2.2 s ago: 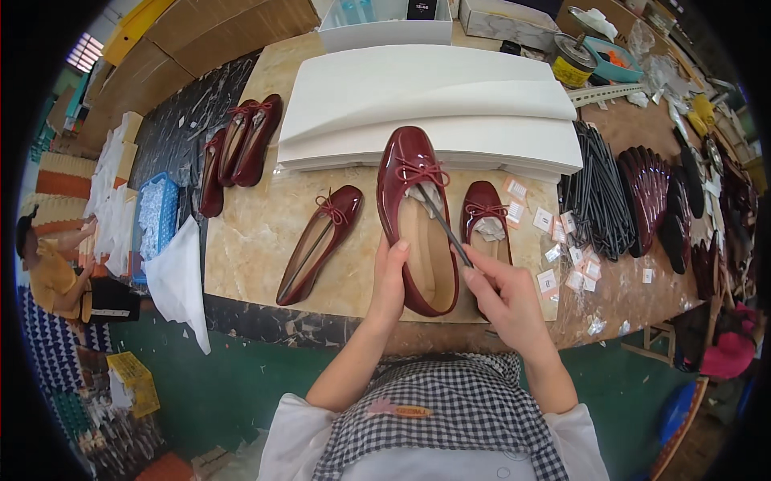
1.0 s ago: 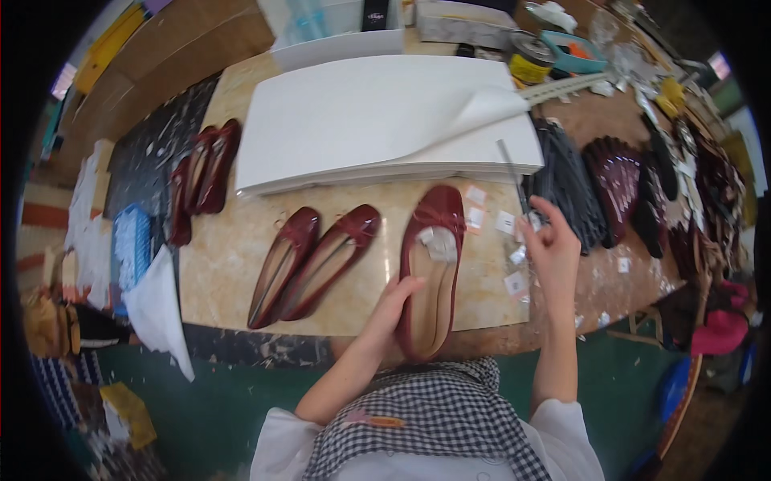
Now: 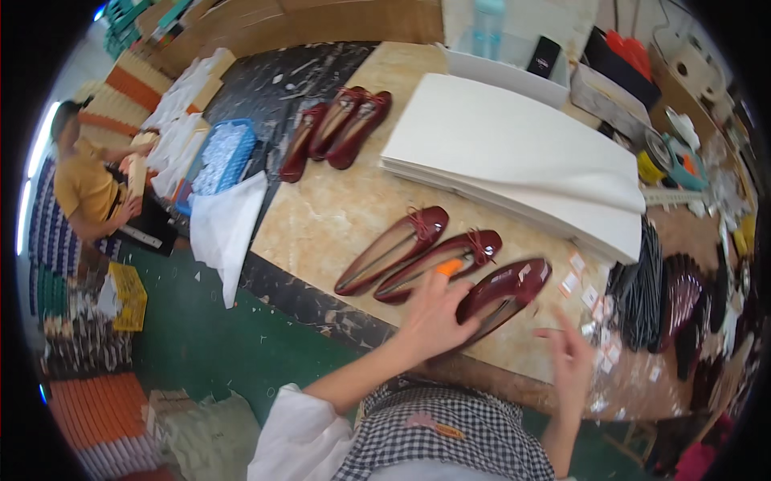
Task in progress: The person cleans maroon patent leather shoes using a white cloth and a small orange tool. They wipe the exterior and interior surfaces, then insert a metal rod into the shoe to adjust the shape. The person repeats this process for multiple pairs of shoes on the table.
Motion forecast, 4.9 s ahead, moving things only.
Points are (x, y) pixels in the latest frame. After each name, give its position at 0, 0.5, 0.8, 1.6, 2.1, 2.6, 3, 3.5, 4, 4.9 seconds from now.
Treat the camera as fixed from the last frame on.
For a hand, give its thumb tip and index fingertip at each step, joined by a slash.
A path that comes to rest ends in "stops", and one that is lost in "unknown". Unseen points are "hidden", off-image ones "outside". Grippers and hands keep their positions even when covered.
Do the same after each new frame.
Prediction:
maroon patent shoe: (392, 249) (312, 85) (308, 100) (314, 104) stops
maroon patent shoe: (436, 263) (335, 99) (318, 116) (346, 109) stops
maroon patent shoe: (494, 303) (355, 123) (334, 133) (367, 130) stops
maroon patent shoe: hidden hidden hidden (713, 300) (475, 272) (480, 288) stops
maroon patent shoe: hidden hidden hidden (715, 301) (610, 283) (538, 299) stops
maroon patent shoe: hidden hidden hidden (682, 291) (545, 287) (541, 308) (542, 324) (542, 324) (531, 300) (548, 289)
white tissue paper sheet: (512, 144) (512, 144) (512, 144) (512, 144) (512, 144) (512, 144) (552, 206) (518, 334) (528, 290) hidden
white tissue paper sheet: hidden hidden hidden hidden hidden hidden hidden (542, 170) (542, 170) (571, 308)
left hand: (470, 307)/(468, 276) (321, 127)/(313, 109) (303, 96)/(296, 92) (580, 330)/(585, 289) (452, 282)/(456, 258) (514, 193)/(523, 152) (551, 278)/(551, 263) (529, 299)/(539, 268) (526, 379)/(516, 368) (557, 364)/(562, 352)
right hand: (554, 332)/(557, 309) (588, 336)/(589, 321) (622, 358)/(625, 346) (669, 335)/(702, 336) (525, 326)/(537, 317) (515, 344)/(523, 341) (574, 334)/(575, 311) (525, 341)/(547, 305) (530, 305)/(538, 278) (557, 320)/(561, 294)

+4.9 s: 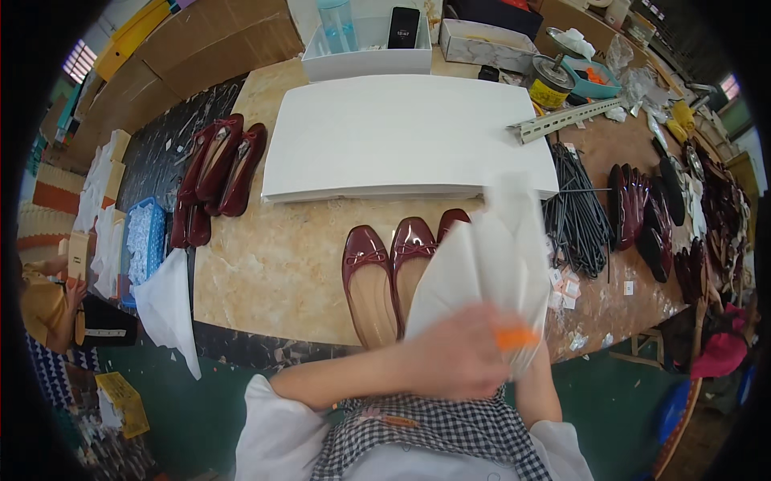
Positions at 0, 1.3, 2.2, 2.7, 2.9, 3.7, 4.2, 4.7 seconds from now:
maroon patent shoe: (370, 286) (370, 286) (370, 286) (363, 276) (363, 281) (345, 291) (378, 246) (382, 270)
thin dark rod: hidden hidden hidden hidden hidden (584, 250) (407, 252) (385, 267)
white tissue paper sheet: (484, 274) (403, 260) (410, 256) stops
white tissue paper sheet: (407, 132) (407, 132) (388, 293) (362, 272) (359, 273) (329, 261) (381, 221) (382, 236)
left hand: (492, 334)/(491, 321) (440, 301)/(427, 297) (385, 279)/(385, 255) (418, 340)/(408, 341) (416, 336)/(406, 337) (331, 293)/(348, 281) (372, 270)/(379, 249) (356, 285)/(379, 275)
right hand: (487, 285)/(487, 255) (421, 250)/(422, 220) (401, 329)/(385, 275) (364, 281)/(358, 273) (364, 280)/(355, 252) (584, 247)/(588, 247) (432, 294)/(424, 272) (396, 299)/(396, 276)

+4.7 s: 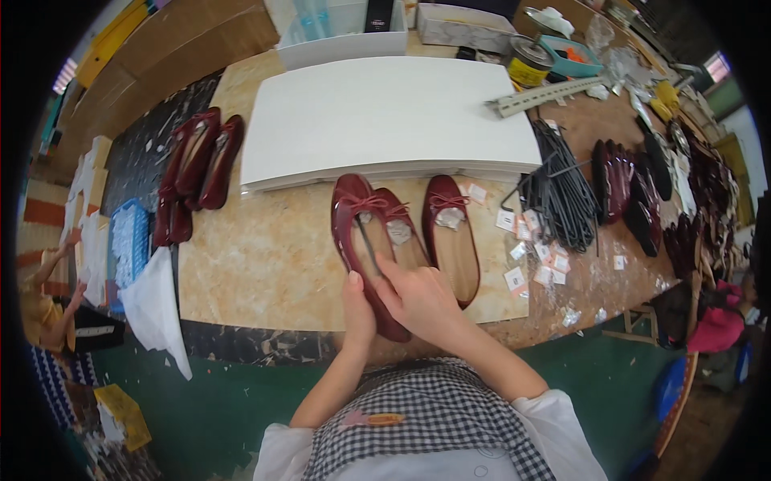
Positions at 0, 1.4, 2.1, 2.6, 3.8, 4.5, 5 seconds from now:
maroon patent shoe: (366, 253) (297, 265) (297, 265) (297, 265) (290, 268) (155, 182) hidden
maroon patent shoe: (404, 240) (378, 248) (337, 267) (337, 267) (357, 249) hidden hidden
maroon patent shoe: (451, 239) (451, 239) (455, 243) (405, 241) (369, 291) hidden hidden
thin dark rod: (369, 249) (290, 273) (290, 273) (290, 273) (279, 289) hidden hidden
thin dark rod: hidden (398, 235) (334, 280) (334, 280) (351, 264) hidden hidden
thin dark rod: hidden hidden (557, 214) (473, 246) (368, 301) hidden hidden
white tissue paper sheet: (449, 218) (449, 218) (453, 221) (408, 209) hidden hidden hidden
white tissue paper sheet: (399, 231) (371, 221) (352, 243) hidden hidden hidden hidden
left hand: (340, 269)/(364, 258) (350, 263)/(376, 245) (430, 260)/(414, 219) (393, 249)/(396, 231) (349, 289)/(338, 258) (129, 179)/(129, 178) (167, 157)/(171, 151)
right hand: (381, 280)/(380, 257) (403, 266)/(404, 238) (557, 225)/(562, 229) (503, 302)/(498, 274) (476, 272)/(469, 252) (572, 256)/(571, 244) (602, 198)/(634, 191)

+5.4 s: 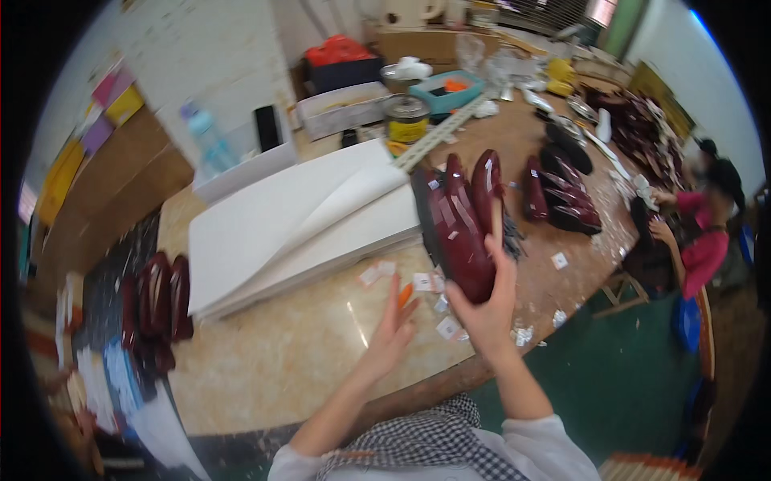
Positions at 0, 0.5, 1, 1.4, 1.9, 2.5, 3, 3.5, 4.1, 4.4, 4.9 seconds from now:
maroon patent shoe: (488, 202) (319, 368) stops
maroon patent shoe: (464, 216) (351, 318) (338, 339) (338, 339) (338, 339) (338, 339) (338, 339) (338, 339) (329, 329) stops
maroon patent shoe: (443, 232) (324, 363) (360, 341) (340, 315) (340, 315) (380, 324) stops
white tissue paper sheet: (295, 222) (295, 222) (285, 210) (407, 327) (387, 339) (388, 321) (376, 315) stops
white tissue paper sheet: hidden hidden hidden (282, 240) (282, 240) (282, 240) (279, 230) (330, 360) (324, 324) (330, 319) (328, 315)
left hand: (410, 325)/(390, 280) (305, 380)/(287, 364) (269, 206)/(260, 187) (415, 396)/(409, 389) (362, 334)/(373, 322) (432, 381)/(418, 387) (295, 229)/(282, 214) (329, 343)/(311, 322) (399, 381)/(387, 378) (397, 378)/(382, 377) (309, 241)/(298, 231)
right hand: (459, 284)/(497, 242) (364, 354)/(368, 353) (404, 370)/(395, 351) (418, 327)/(412, 312) (389, 359)/(384, 317) (385, 315)/(386, 284) (417, 329)/(412, 300) (366, 353)/(358, 321) (335, 327)/(332, 318) (336, 312)/(329, 283) (387, 323)/(385, 286)

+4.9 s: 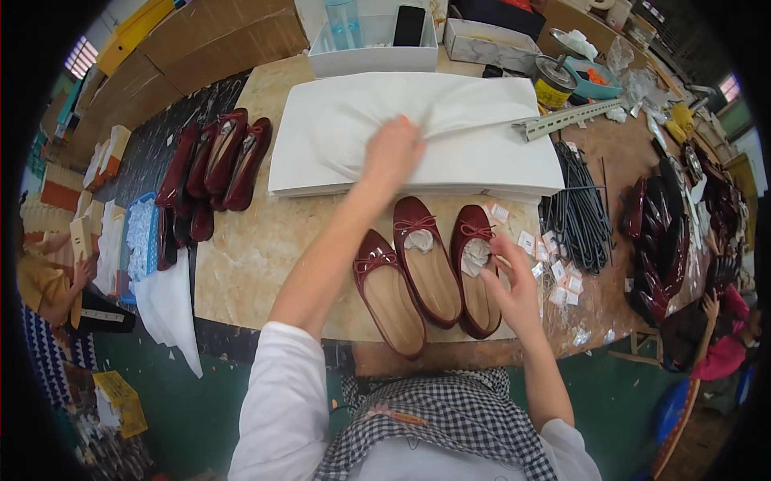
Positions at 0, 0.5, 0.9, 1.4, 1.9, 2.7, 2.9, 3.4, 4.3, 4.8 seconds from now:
maroon patent shoe: (389, 295) (389, 295) (383, 281) (381, 280) (382, 283) (404, 233) (401, 236) (393, 250) (307, 266) (307, 266)
maroon patent shoe: (426, 261) (426, 261) (426, 261) (426, 261) (426, 261) (426, 261) (426, 261) (426, 261) (415, 266) (407, 242)
thin dark rod: hidden hidden hidden hidden (592, 228) (450, 259) (432, 252) (415, 247) (302, 276) (302, 276)
thin dark rod: hidden hidden hidden hidden hidden hidden hidden hidden (571, 241) (432, 249)
white tissue paper sheet: (418, 240) (418, 240) (418, 240) (418, 240) (418, 240) (418, 240) (418, 240) (418, 240) (418, 244) (407, 220)
white tissue paper sheet: (407, 130) (409, 264) (386, 289) (373, 271) (370, 261) (402, 206) (396, 211) (386, 219) hidden hidden
left hand: (431, 153)/(421, 138) (404, 270)/(394, 235) (427, 347)/(420, 339) (429, 346)/(417, 341) (365, 310)/(350, 281) (381, 253)/(391, 233) (381, 257)/(386, 232) (372, 274)/(384, 249) (398, 277)/(412, 265) (390, 262)/(386, 232)
right hand: (488, 268)/(499, 230) (431, 303)/(432, 246) (397, 292)/(387, 278) (377, 271)/(381, 233) (573, 232)/(580, 229) (481, 311)/(479, 280) (453, 302)/(447, 267) (430, 280)/(429, 251) (567, 271)/(572, 262) (456, 291)/(443, 270)

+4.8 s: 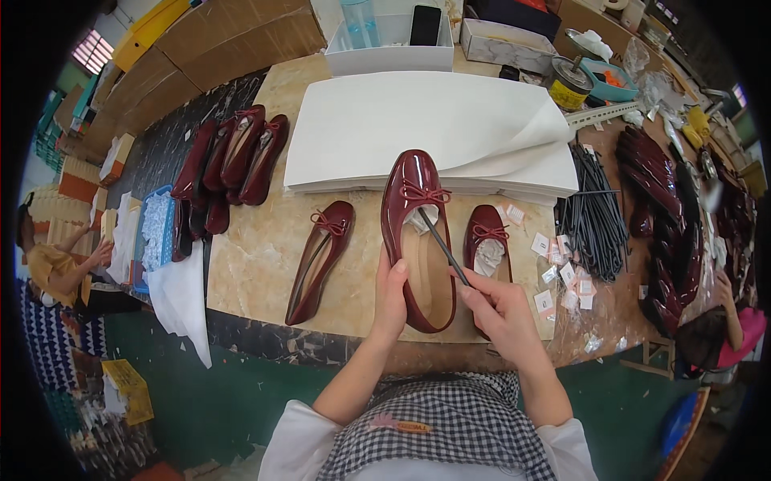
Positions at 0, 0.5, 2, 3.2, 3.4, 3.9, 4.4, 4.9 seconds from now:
maroon patent shoe: (319, 262) (319, 262) (319, 262) (137, 143) hidden hidden hidden hidden
maroon patent shoe: (419, 240) (425, 258) (374, 274) (152, 135) hidden hidden hidden hidden
maroon patent shoe: (488, 259) (488, 259) (434, 254) (167, 132) hidden hidden hidden hidden
maroon patent shoe: hidden hidden hidden hidden hidden (689, 262) (668, 211) (359, 287)
maroon patent shoe: hidden hidden hidden hidden hidden (679, 258) (639, 204) (467, 224)
maroon patent shoe: hidden hidden hidden hidden hidden (669, 256) (617, 214) (439, 275)
thin dark rod: (445, 249) (450, 248) (375, 279) hidden hidden hidden hidden hidden
white tissue paper sheet: (488, 256) (488, 256) (433, 239) hidden hidden hidden hidden hidden
left hand: (401, 260)/(399, 230) (405, 278)/(409, 251) (413, 268)/(422, 248) (170, 161)/(169, 152) (117, 198)/(118, 191) (247, 112)/(251, 106) (553, 307)/(548, 230) (353, 301)/(328, 267)
right hand: (467, 292)/(455, 269) (452, 275)/(457, 253) (471, 297)/(463, 272) (521, 305)/(517, 286) (531, 303)/(529, 287) (671, 286)/(696, 283) (610, 267)/(630, 255) (459, 291)/(473, 286)

